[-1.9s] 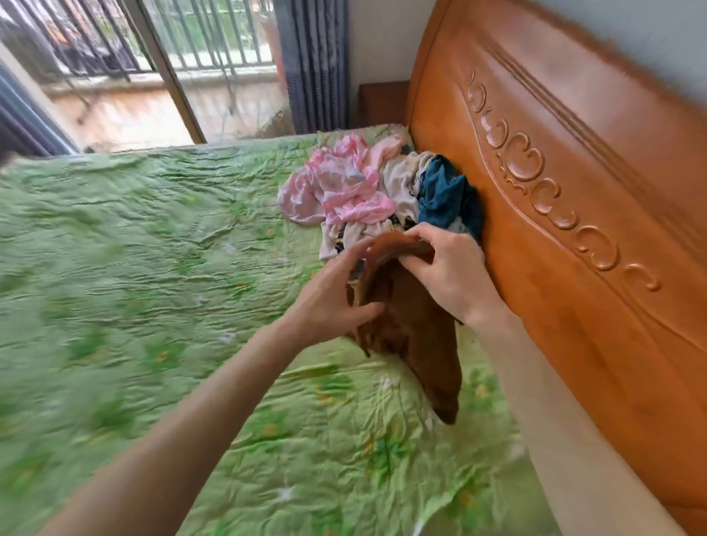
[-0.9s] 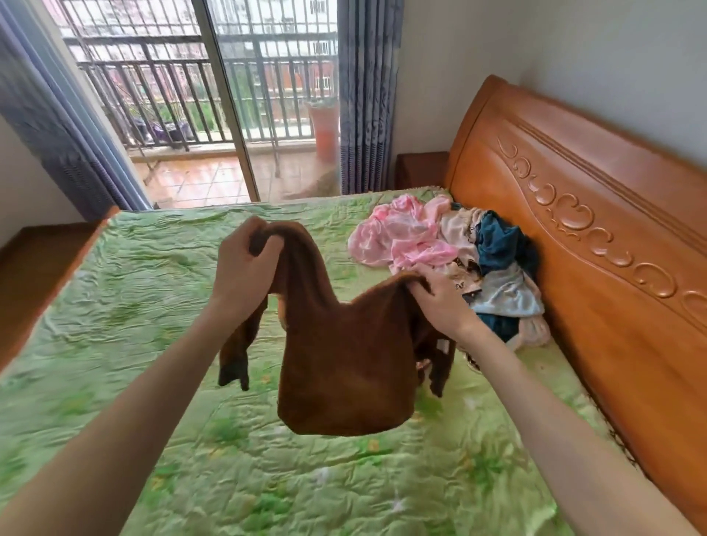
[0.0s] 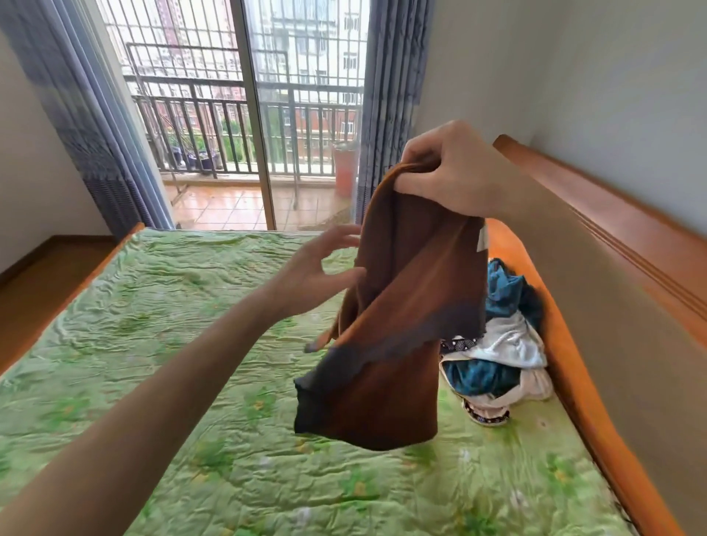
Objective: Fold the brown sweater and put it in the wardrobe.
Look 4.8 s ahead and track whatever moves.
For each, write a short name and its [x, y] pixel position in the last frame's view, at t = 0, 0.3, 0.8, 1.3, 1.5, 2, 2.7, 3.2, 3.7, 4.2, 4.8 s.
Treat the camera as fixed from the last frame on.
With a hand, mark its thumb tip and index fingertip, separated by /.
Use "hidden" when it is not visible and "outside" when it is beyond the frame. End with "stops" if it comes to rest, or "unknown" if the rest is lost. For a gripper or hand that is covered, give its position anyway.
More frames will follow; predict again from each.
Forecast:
brown sweater with gray trim: [400, 315] [407, 313] [365, 350] [353, 346] [334, 354] [354, 389] [354, 373] [363, 375] [345, 350] [318, 316] [225, 288]
left hand: [356, 272]/[367, 241] [347, 244]/[352, 256] [393, 245]/[387, 268] [346, 219]/[346, 243] [305, 236]/[311, 248] [359, 306]/[356, 284] [339, 304]/[341, 304] [358, 273]/[374, 273] [284, 246]/[299, 241] [164, 281]/[175, 283] [144, 267]/[141, 263]
right hand: [397, 181]/[404, 191] [422, 204]/[432, 204] [421, 267]/[425, 248] [389, 384]/[382, 371] [405, 326]/[399, 319] [354, 292]/[347, 293] [385, 294]/[382, 307] [395, 309]/[392, 287] [420, 314]/[415, 313] [335, 206]/[338, 226] [284, 179]/[286, 193]

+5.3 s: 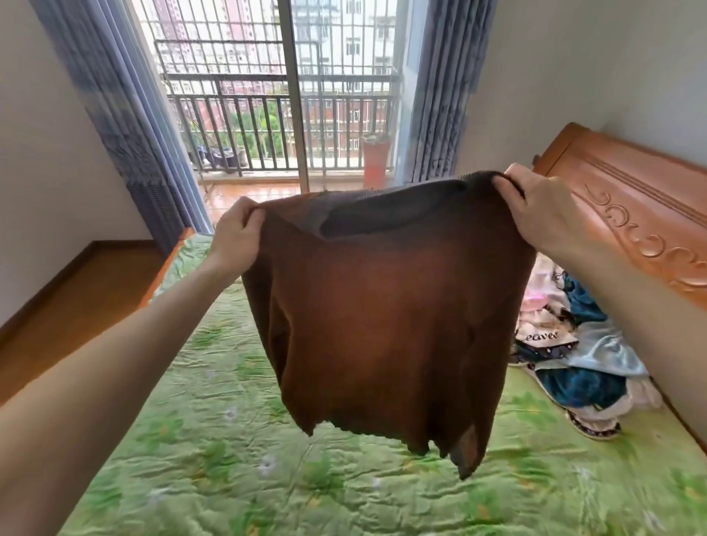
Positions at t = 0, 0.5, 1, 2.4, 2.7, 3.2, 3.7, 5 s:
brown sweater with gray trim: [387, 309] [390, 328] [429, 449] [361, 430] [360, 435] [365, 458] [367, 452] [407, 430]
left hand: [260, 208]/[267, 216] [281, 295]/[275, 312] [261, 334]/[238, 363] [339, 384]/[332, 364] [341, 386]/[334, 365] [383, 409]/[374, 391] [427, 421]/[422, 402] [499, 435]/[494, 419]
right hand: [497, 178]/[500, 192] [503, 273]/[503, 293] [523, 314]/[517, 325] [382, 384]/[388, 367] [382, 384]/[388, 366] [401, 391]/[400, 379] [468, 458]/[472, 459] [550, 477]/[552, 473]

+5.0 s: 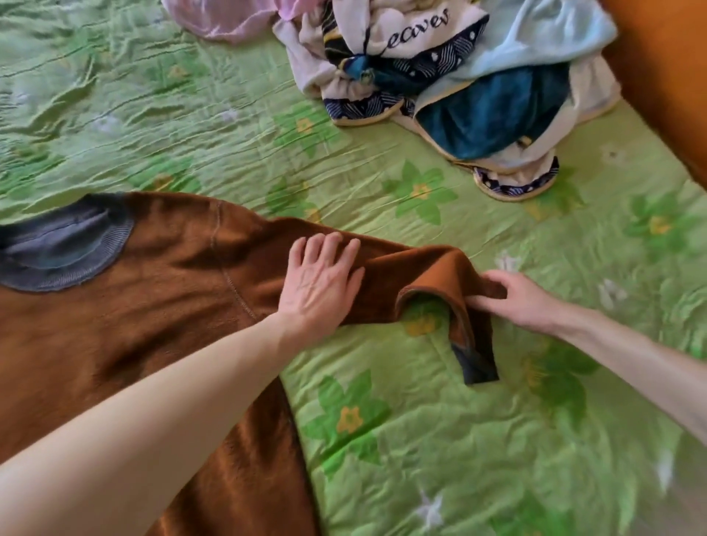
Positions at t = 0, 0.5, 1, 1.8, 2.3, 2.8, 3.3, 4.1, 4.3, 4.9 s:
brown sweater with gray trim: [155, 354] [182, 354] [169, 365] [44, 439] [89, 442] [73, 419] [75, 417] [62, 435] [31, 451] outside
left hand: [363, 270]/[353, 240] [403, 317]/[403, 260] [404, 352]/[405, 288] [221, 297]/[241, 297] outside outside outside outside outside outside
right hand: [461, 303]/[463, 292] [547, 284]/[567, 279] [563, 301]/[584, 288] [314, 242]/[302, 254] [258, 273]/[258, 244] [148, 222]/[170, 218] [134, 273]/[134, 237] outside outside outside

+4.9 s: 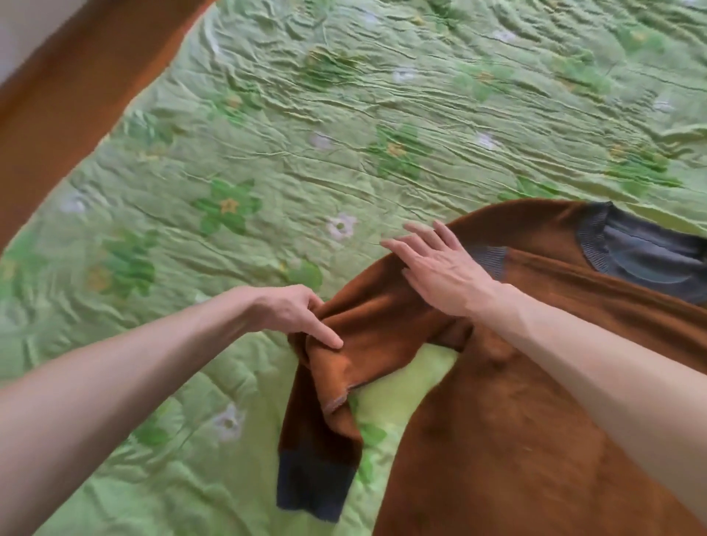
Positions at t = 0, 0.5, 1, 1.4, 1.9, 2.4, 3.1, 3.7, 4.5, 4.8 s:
brown sweater with gray trim: [552, 403] [501, 371] [482, 348] [497, 356] [601, 438] [638, 442] [600, 418] [609, 426] [578, 482] [588, 489]
left hand: [340, 346]/[334, 341] [238, 312]/[234, 301] [189, 276]/[177, 277] [167, 277]/[177, 287] [385, 236]/[383, 257] [497, 253]/[481, 224] [477, 256]/[449, 252] [529, 313]/[537, 275] [464, 464]/[473, 418] [410, 516]/[373, 482]
right hand: [405, 271]/[390, 244] [408, 238]/[410, 224] [339, 303]/[345, 260] [324, 312]/[320, 253] [387, 277]/[392, 225] outside outside [703, 391]/outside outside outside

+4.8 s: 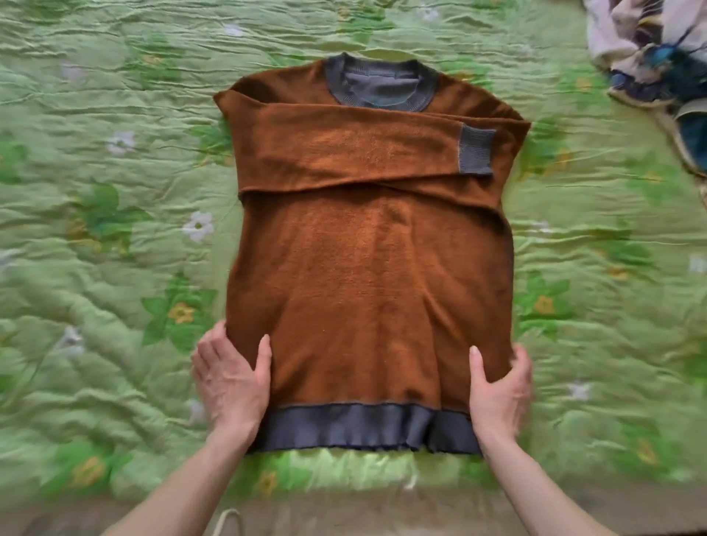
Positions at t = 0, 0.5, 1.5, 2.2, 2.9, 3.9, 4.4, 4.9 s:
brown sweater with gray trim: [373, 260] [375, 264] [376, 262] [379, 218] [377, 233] [377, 286] [375, 274] [376, 275]
left hand: [260, 339]/[223, 330] [217, 370]/[201, 378] [304, 276]/[306, 241] [284, 96]/[281, 65] [269, 131]/[266, 129] [320, 287]/[321, 243] [269, 431]/[292, 374] [226, 429]/[271, 396]
right hand: [476, 347]/[513, 349] [532, 370]/[540, 379] [457, 290]/[470, 282] [455, 110]/[466, 79] [483, 143]/[482, 146] [451, 298]/[462, 265] [472, 459]/[475, 404] [521, 464]/[488, 410]

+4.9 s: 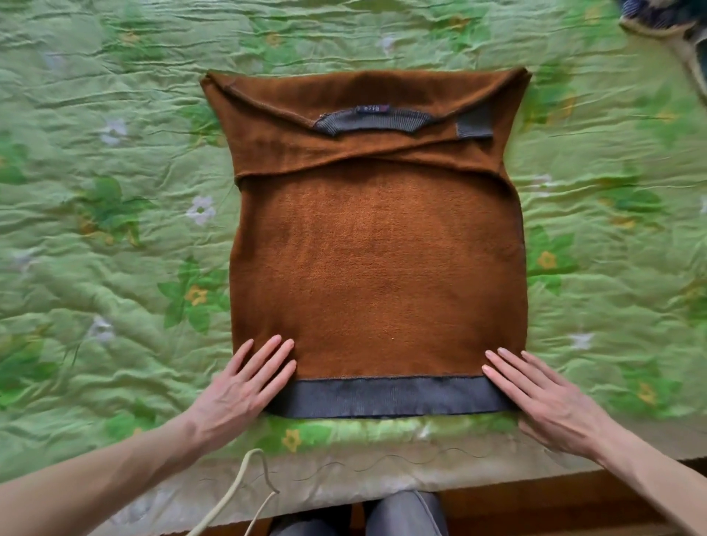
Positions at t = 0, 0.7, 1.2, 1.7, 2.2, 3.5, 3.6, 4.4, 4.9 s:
brown sweater with gray trim: [378, 243] [378, 192] [377, 181] [368, 180] [368, 182] [376, 131] [372, 136] [369, 139] [365, 148]
left hand: [250, 394]/[288, 364] [229, 270]/[244, 264] [221, 178]/[228, 184] [271, 224]/[274, 205] [248, 278]/[287, 240] [212, 73]/[208, 88] [219, 78]/[214, 92] [292, 142]/[274, 99] [394, 144]/[386, 102]
right hand: [523, 408]/[492, 363] [538, 248]/[533, 250] [527, 164]/[525, 185] [482, 215]/[493, 199] [498, 288]/[491, 233] [523, 71]/[526, 94] [510, 78]/[517, 97] [440, 122]/[462, 90] [476, 107]/[512, 83]

